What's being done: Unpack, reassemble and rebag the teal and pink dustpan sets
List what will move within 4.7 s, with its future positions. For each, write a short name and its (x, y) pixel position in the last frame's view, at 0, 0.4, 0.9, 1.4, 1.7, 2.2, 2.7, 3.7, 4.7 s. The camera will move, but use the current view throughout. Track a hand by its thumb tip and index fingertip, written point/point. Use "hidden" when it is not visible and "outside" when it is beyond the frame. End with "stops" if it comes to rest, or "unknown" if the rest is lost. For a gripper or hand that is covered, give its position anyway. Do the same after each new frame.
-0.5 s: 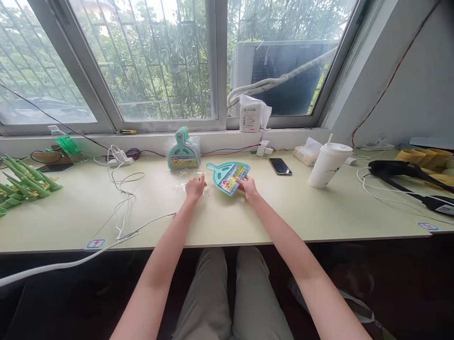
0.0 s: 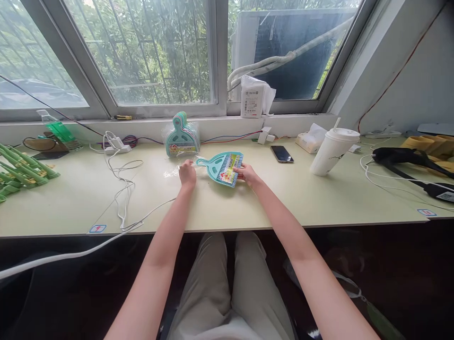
teal dustpan set with colorful label: (224, 168) (228, 167) (225, 168) (223, 166) (225, 157) (227, 157) (226, 158) (225, 156) (230, 154)
clear plastic bag: (180, 170) (185, 165) (190, 168) (197, 158) (195, 148) (197, 148) (202, 145) (215, 148) (225, 150)
left hand: (190, 168)/(195, 163) (194, 165)/(198, 159) (202, 165)/(205, 159) (216, 167)/(216, 159) (200, 154)/(173, 152) (205, 157)/(202, 151) (209, 158)/(207, 150) (222, 167)/(224, 159) (224, 166)/(204, 148)
right hand: (232, 169)/(232, 166) (235, 168)/(236, 164) (231, 169)/(232, 166) (227, 168)/(229, 164) (231, 162)/(235, 159) (233, 161)/(236, 159) (230, 162)/(234, 159) (231, 160)/(235, 158) (234, 161)/(239, 159)

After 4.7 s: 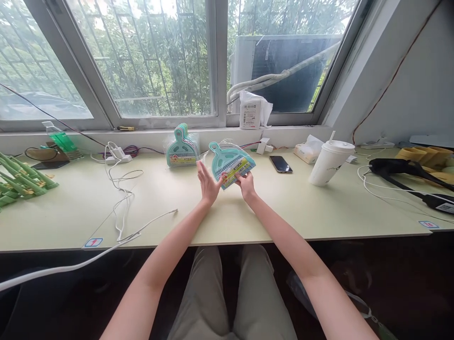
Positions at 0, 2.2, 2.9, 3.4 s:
left hand: (225, 176)/(206, 159) (225, 174)/(217, 166) (231, 179)/(228, 172) (227, 179)/(224, 171)

